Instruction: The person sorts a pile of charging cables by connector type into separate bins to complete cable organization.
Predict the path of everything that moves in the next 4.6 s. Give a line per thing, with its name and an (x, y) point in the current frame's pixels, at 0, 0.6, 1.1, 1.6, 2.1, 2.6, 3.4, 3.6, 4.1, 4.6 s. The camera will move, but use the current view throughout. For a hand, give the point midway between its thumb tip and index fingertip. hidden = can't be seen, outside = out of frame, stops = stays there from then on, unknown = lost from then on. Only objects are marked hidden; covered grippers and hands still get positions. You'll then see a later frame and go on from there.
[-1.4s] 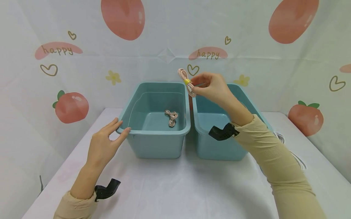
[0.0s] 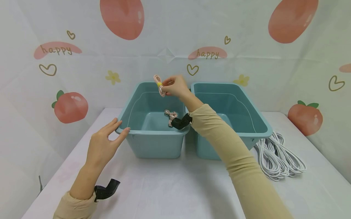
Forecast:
small pink cable with yellow tie: (160, 85) (158, 88) (158, 90) (161, 115) stops
right hand: (160, 87) (157, 89) (158, 90) (156, 91) (164, 86) (181, 89) (238, 103) (258, 108) (279, 123) (271, 146)

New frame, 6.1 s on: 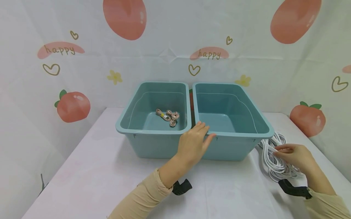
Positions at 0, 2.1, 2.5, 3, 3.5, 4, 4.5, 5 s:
coiled white cable: (274, 155) (276, 105) (263, 98) (244, 93) (228, 90) (218, 90) (212, 94) (210, 100)
right hand: (275, 152) (286, 108) (271, 99) (252, 93) (234, 88) (223, 89) (216, 93) (214, 98)

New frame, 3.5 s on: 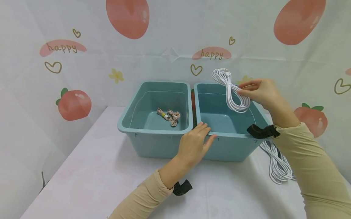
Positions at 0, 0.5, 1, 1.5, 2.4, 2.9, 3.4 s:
coiled white cable: (231, 90) (221, 91) (215, 94) (213, 100) (207, 120) stops
right hand: (237, 88) (226, 89) (218, 93) (216, 99) (210, 102) (218, 93) (237, 100)

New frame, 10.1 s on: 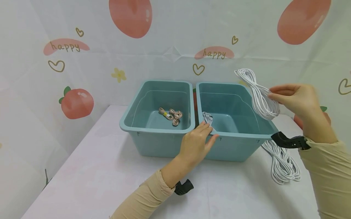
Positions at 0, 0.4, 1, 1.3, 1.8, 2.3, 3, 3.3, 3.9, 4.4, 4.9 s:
coiled white cable: (259, 93) (244, 94) (233, 95) (230, 95) (226, 99) (225, 102) (223, 106) (221, 123) stops
right hand: (267, 91) (251, 91) (239, 90) (236, 92) (232, 96) (230, 98) (229, 102) (228, 101) (231, 95) (244, 96) (259, 103)

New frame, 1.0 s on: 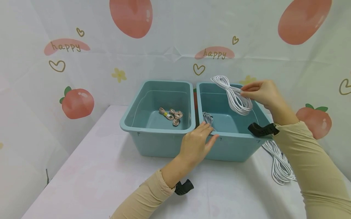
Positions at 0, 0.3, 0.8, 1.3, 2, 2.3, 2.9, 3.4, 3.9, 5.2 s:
coiled white cable: (233, 95) (230, 95) (227, 99) (225, 102) (224, 106) (222, 123) stops
right hand: (240, 90) (236, 92) (232, 96) (231, 98) (229, 102) (228, 101) (232, 95) (244, 96) (260, 104) (278, 148)

